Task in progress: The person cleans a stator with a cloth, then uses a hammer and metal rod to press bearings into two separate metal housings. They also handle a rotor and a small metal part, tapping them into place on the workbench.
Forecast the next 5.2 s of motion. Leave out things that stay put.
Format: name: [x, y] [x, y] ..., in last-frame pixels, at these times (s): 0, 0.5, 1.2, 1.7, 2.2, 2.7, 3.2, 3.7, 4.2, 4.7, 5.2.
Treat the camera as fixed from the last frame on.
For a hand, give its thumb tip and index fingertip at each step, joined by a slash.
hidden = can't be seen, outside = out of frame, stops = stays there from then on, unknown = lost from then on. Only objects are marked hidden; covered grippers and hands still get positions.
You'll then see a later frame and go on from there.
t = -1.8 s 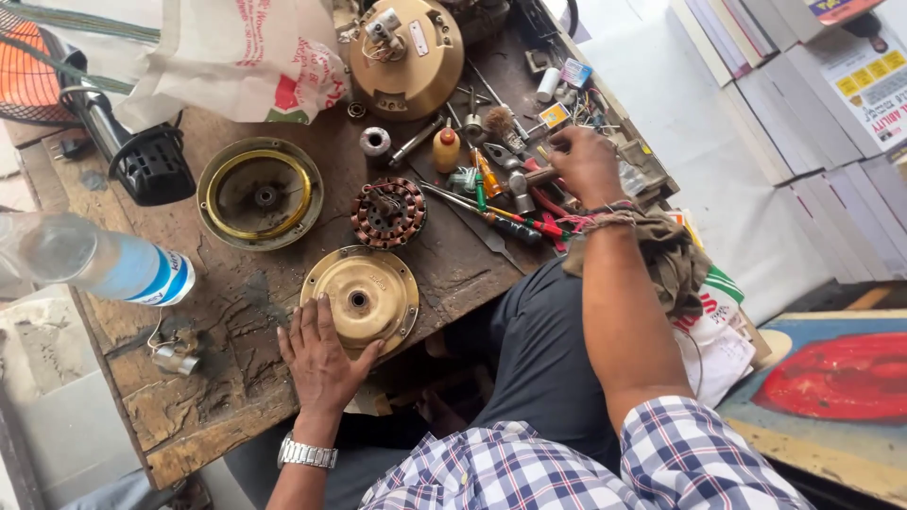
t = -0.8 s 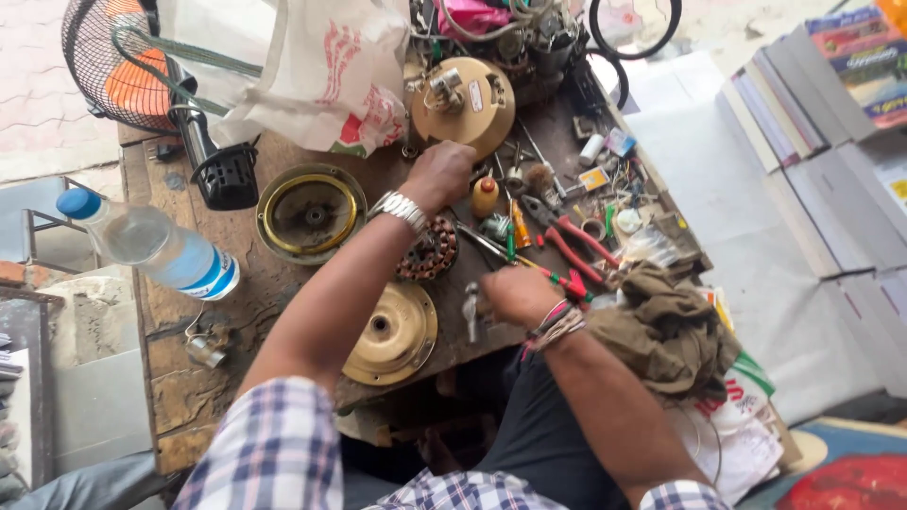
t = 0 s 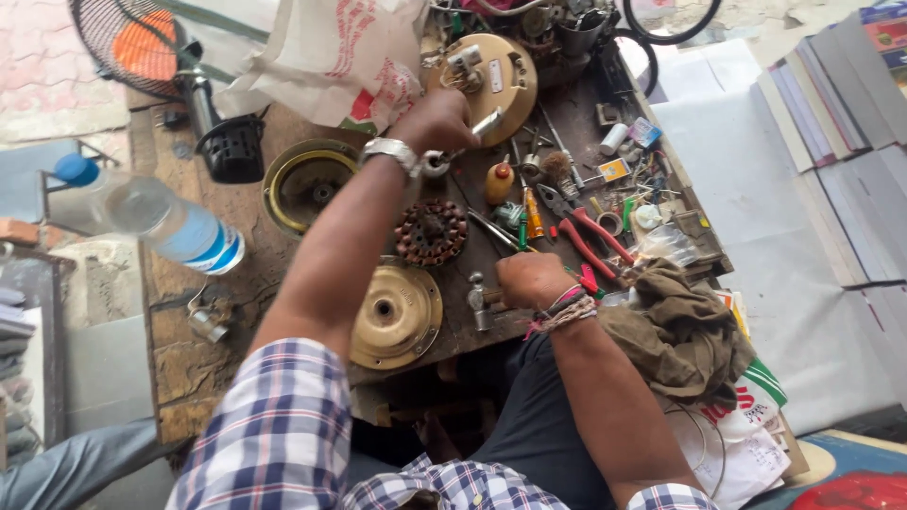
ball-peen hammer with wooden handle: [493, 297] [451, 308] [409, 377] [382, 336] [479, 302] [549, 277] stops
steel punch rod: [482, 126] [295, 319] [333, 333] [287, 327] [256, 289] [286, 307] stops
beige motor housing cover: [387, 315] [387, 315] [387, 315] [387, 315] [387, 315] [392, 311] [397, 302] [419, 287] [465, 281] [438, 301] [466, 291]
hollow metal cylinder: [435, 167] [435, 167] [435, 167] [435, 167] [435, 167] [435, 167] [435, 167] [435, 167] [435, 167] [446, 147] [394, 141]
dark worn bearing: hidden hidden hidden hidden hidden hidden hidden [393, 310] [310, 266] [304, 268] [299, 271]
left hand: [474, 142]/[464, 134] [329, 328]/[327, 316] [358, 339]/[359, 316] [336, 326]/[338, 309] [275, 301]/[261, 287] [336, 331]/[311, 310] [332, 316]/[334, 305] [396, 327]/[372, 307] [316, 272]/[292, 277] [440, 167]/[442, 125] [399, 159]/[392, 130]
right hand: [507, 305]/[513, 289] [467, 336]/[466, 298] [405, 406]/[410, 369] [406, 387]/[409, 328] [521, 310]/[491, 300] [422, 320]/[407, 278] [390, 369]/[390, 270] [443, 304]/[423, 266] [469, 270]/[459, 243] [451, 281]/[437, 256] [482, 269]/[469, 245]

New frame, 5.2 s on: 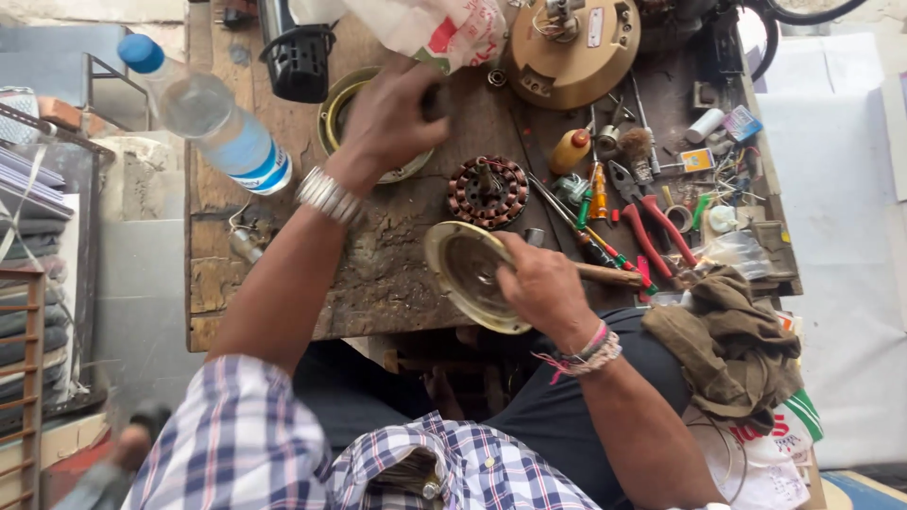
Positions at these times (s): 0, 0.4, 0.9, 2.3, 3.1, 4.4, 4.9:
beige motor housing cover: [479, 276] [435, 290] [367, 286] [432, 279] stops
hollow metal cylinder: [434, 102] [383, 256] hidden hidden hidden hidden hidden
shiny ball bearing: [571, 187] [571, 187] [571, 187] [571, 187] [565, 196] hidden [443, 227]
small plastic bearing wrapper: [571, 187] [571, 187] [571, 187] [571, 187] [564, 196] hidden [439, 224]
left hand: [436, 124]/[435, 90] [385, 274]/[370, 240] [305, 281]/[322, 263] [360, 290]/[352, 286] [443, 326]/[445, 288] [458, 304]/[464, 284] [465, 241]/[468, 234]
right hand: [502, 265]/[494, 236] [491, 269]/[493, 244] [436, 270]/[431, 248] [630, 233]/[648, 220] [584, 218]/[592, 198] [589, 211]/[596, 203] [464, 231]/[458, 221]

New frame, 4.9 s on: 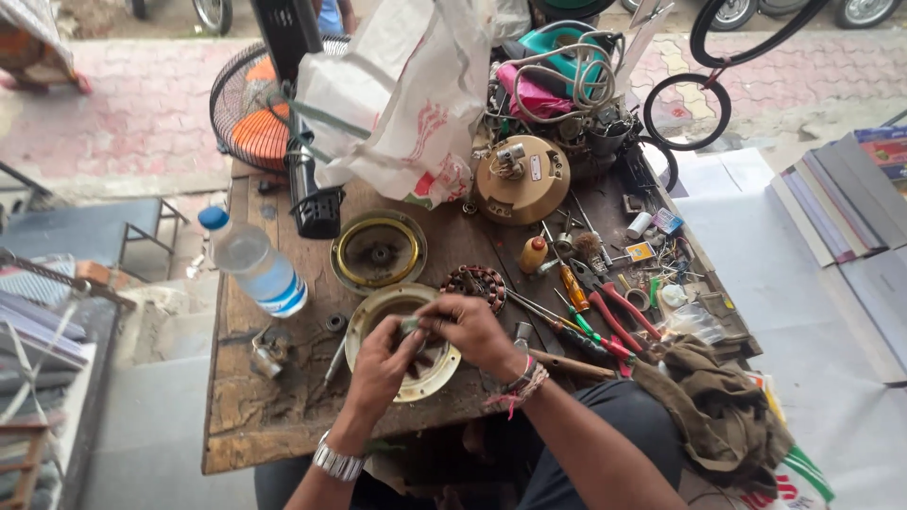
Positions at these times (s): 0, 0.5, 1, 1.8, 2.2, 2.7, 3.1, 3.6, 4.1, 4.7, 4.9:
ball-peen hammer with wooden handle: [558, 361] [558, 361] [558, 361] [558, 361] [558, 361] [558, 361] [520, 356] [507, 353] [412, 348] [409, 346] [400, 347]
beige motor housing cover: [402, 341] [402, 341] [402, 341] [396, 328] [387, 332] [387, 332] [364, 338] [368, 346] [369, 343] stops
shiny ball bearing: [410, 327] [414, 341] [403, 332] [440, 319] [401, 338] stops
small plastic bearing wrapper: [410, 327] [415, 343] [404, 351] [361, 371] [342, 380] [348, 383] [336, 392] [342, 393] [343, 384] [342, 378] hidden
left hand: [421, 332]/[425, 328] [413, 330]/[422, 343] [389, 300]/[404, 317] [336, 322]/[338, 314] [342, 344]/[340, 351] [350, 352]/[345, 354] [336, 357]/[333, 353] [342, 361]/[340, 351] [344, 350]/[341, 339] stops
right hand: [420, 325]/[415, 318] [423, 341]/[434, 340] [410, 384]/[415, 378] [441, 331]/[439, 317] [413, 342]/[401, 331] [405, 343]/[399, 337] [538, 369]/[546, 355] [535, 365]/[538, 345] [440, 388]/[446, 359] [427, 376]/[435, 349] [429, 377]/[434, 349]

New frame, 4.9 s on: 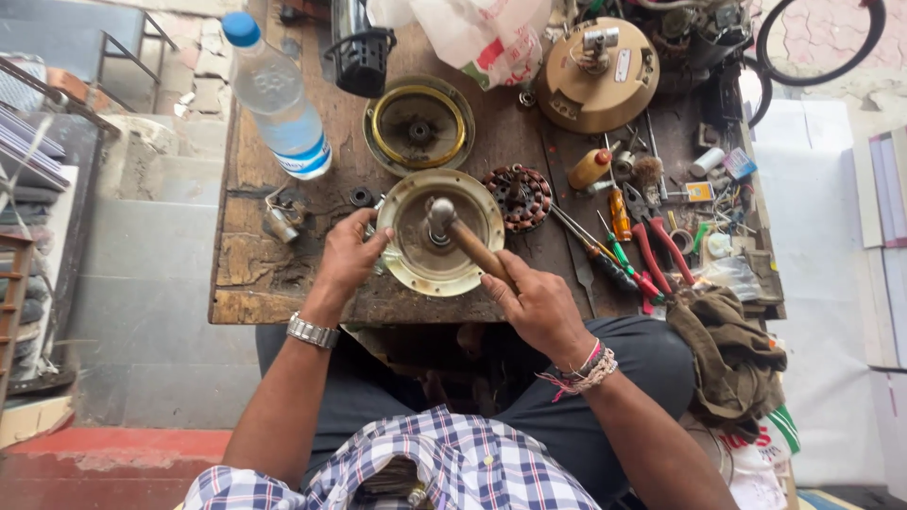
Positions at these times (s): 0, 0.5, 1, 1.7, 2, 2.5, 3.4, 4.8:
ball-peen hammer with wooden handle: [471, 245] [494, 239] [488, 239] [525, 272] [572, 287] [624, 284] stops
beige motor housing cover: [439, 232] [444, 232] [444, 230] [442, 236] [445, 235] [471, 224] [521, 208] [502, 225]
shiny ball bearing: [438, 237] [438, 237] [438, 237] [438, 237] [438, 237] [465, 224] hidden hidden
small plastic bearing wrapper: hidden hidden hidden [374, 257] [387, 270] [397, 281] [465, 275] [437, 269]
left hand: [392, 232]/[387, 222] [393, 227]/[388, 219] [396, 224]/[388, 215] [395, 232]/[387, 226] [407, 248]/[403, 236] [426, 253]/[426, 224] [512, 248]/[525, 214] [488, 262]/[510, 230]
right hand: [488, 281]/[495, 253] [506, 277]/[514, 246] [493, 277]/[502, 241] [548, 301]/[548, 272] [597, 310]/[581, 279] [549, 263]/[557, 224] [553, 303]/[557, 211] [597, 240]/[548, 281]

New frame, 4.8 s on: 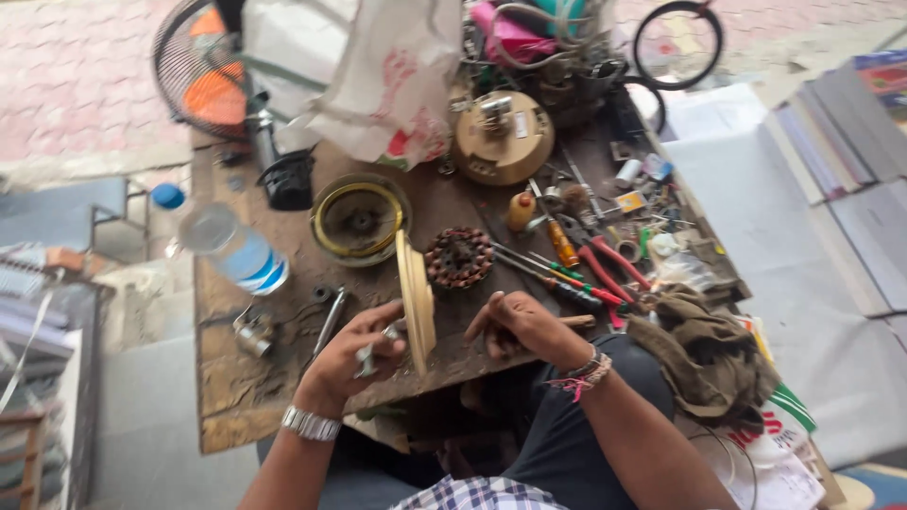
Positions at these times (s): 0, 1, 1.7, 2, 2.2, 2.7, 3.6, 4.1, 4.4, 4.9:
beige motor housing cover: [414, 302] [420, 286] [440, 287] [496, 303] [601, 227] [643, 240] [621, 222] stops
shiny ball bearing: hidden hidden hidden [497, 305] [600, 228] [640, 243] [615, 223] stops
small plastic bearing wrapper: [366, 360] [377, 356] [432, 371] [462, 391] [415, 341] [339, 299] [436, 182] stops
gold metal ring: [359, 220] [359, 220] [359, 220] [359, 220] [359, 220] [359, 220] [359, 220] [362, 213] [360, 220] [381, 221]
left hand: [397, 345]/[423, 304] [406, 339]/[427, 286] [463, 346]/[452, 277] [489, 359]/[486, 303] [413, 320]/[414, 293] [324, 306]/[315, 289] [372, 262]/[357, 240] [361, 246]/[369, 240] [348, 250]/[347, 236] [349, 230]/[360, 222]
right hand: [494, 296]/[472, 342] [442, 365]/[458, 305] [471, 330]/[471, 274] [546, 270]/[539, 254] [668, 205]/[661, 197] [699, 234]/[692, 227] [584, 237]/[580, 233] [556, 256]/[556, 249] stops

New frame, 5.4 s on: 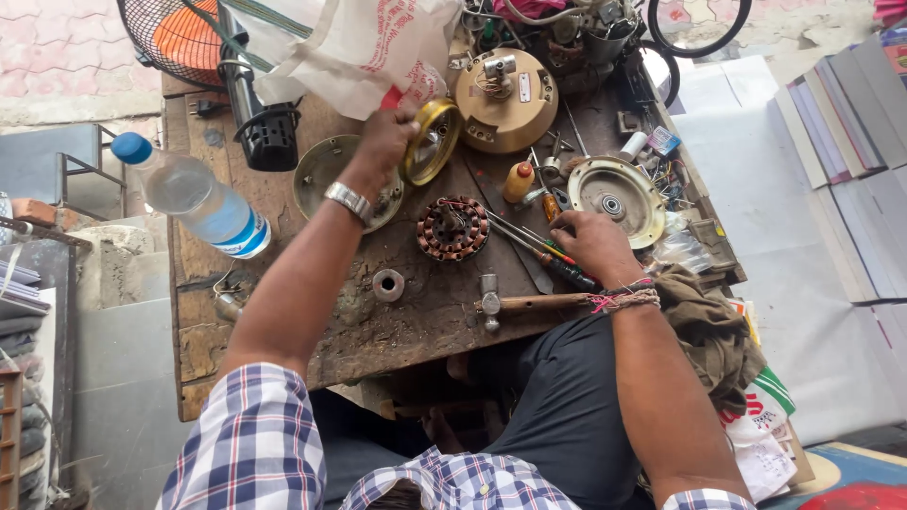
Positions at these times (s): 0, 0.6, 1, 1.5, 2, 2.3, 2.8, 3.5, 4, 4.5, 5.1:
hollow metal cylinder: [388, 285] [388, 285] [388, 285] [388, 285] [388, 285] [388, 285] [340, 204] [356, 207] stops
gold metal ring: [429, 142] [414, 122] stops
grey motor housing with screws: [340, 180] [340, 180] [337, 195] [330, 208] [325, 225] [311, 225] [272, 308] [405, 296] [425, 289] [429, 307] [429, 307]
copper-wound stator: [452, 228] [452, 228] [452, 228] [440, 234] [431, 206] [418, 191] [428, 194] stops
ball bearing in plastic wrap: hidden hidden hidden hidden hidden hidden hidden hidden [576, 145] [463, 255] [444, 249]
left hand: [425, 120]/[432, 120] [380, 199]/[374, 165] [347, 262]/[327, 229] [329, 257]/[315, 248] [312, 261]/[304, 263] [278, 256]/[249, 251] [219, 347]/[192, 323] [359, 313]/[348, 292] [377, 298]/[362, 278] [472, 279]/[458, 245] [427, 262]/[431, 252]
right hand: [553, 235]/[556, 228] [549, 245]/[552, 236] [516, 308]/[513, 285] [439, 239]/[456, 214] [423, 191]/[434, 187] [410, 211]/[435, 192] [334, 225]/[348, 203] [553, 163]/[563, 150] [584, 126]/[581, 128] [471, 250]/[477, 245] [439, 274]/[441, 232]

